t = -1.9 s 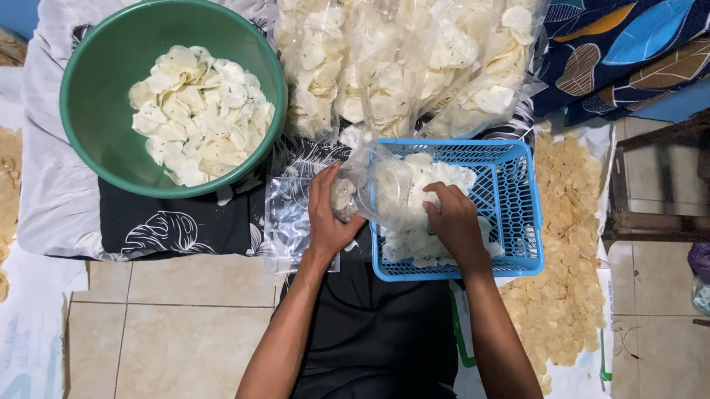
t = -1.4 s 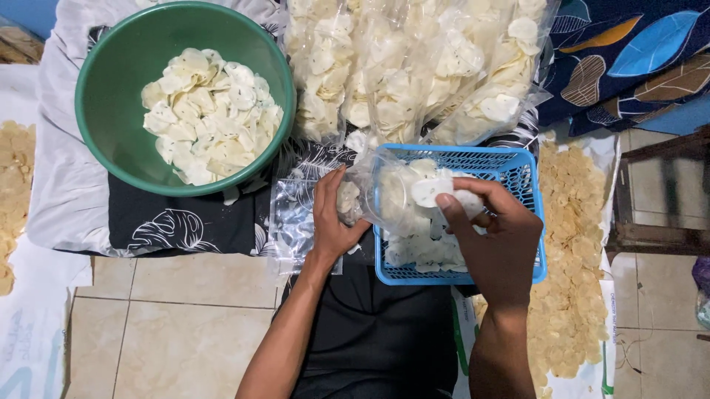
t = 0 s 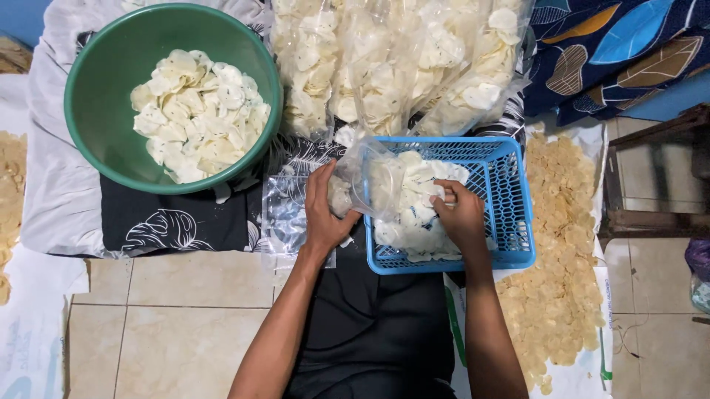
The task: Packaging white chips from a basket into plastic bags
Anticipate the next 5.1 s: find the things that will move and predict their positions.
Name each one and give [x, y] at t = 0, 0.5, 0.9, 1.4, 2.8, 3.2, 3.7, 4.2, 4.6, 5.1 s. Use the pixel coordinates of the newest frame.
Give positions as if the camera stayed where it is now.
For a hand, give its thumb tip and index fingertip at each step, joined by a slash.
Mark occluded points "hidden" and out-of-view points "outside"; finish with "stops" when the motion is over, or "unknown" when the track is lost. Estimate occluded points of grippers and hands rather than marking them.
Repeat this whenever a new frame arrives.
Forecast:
small bunch of white chips: hidden [450, 181] [426, 183] [429, 173] hidden hidden hidden hidden hidden hidden
right hand: [431, 201]/[435, 184] [447, 184]/[446, 174] [415, 190]/[420, 174] [440, 169]/[444, 153] [406, 192]/[405, 190] [395, 170]/[402, 158] [401, 191]/[409, 166] [407, 187]/[411, 184] [430, 186]/[431, 191] [394, 188]/[391, 169]

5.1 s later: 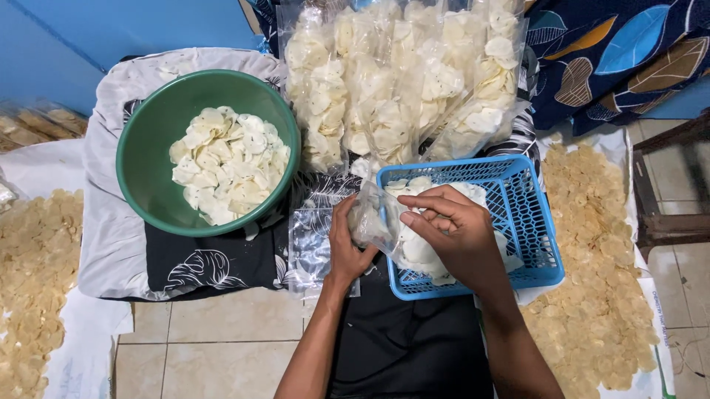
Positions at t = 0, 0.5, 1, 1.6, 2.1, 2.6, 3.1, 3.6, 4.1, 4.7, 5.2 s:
white chip: hidden hidden hidden hidden hidden [422, 209] [395, 201] hidden hidden hidden hidden
small bunch of white chips: hidden hidden hidden hidden hidden hidden hidden hidden [434, 210] [407, 197] hidden
right hand: [409, 216]/[405, 199] [385, 194]/[387, 182] [422, 269]/[442, 214] [458, 242]/[468, 227] [421, 219]/[420, 211] [420, 215]/[422, 206] [414, 207]/[408, 196] [434, 190]/[430, 182] [429, 208]/[422, 205] [400, 204]/[398, 179] [416, 205]/[411, 191]

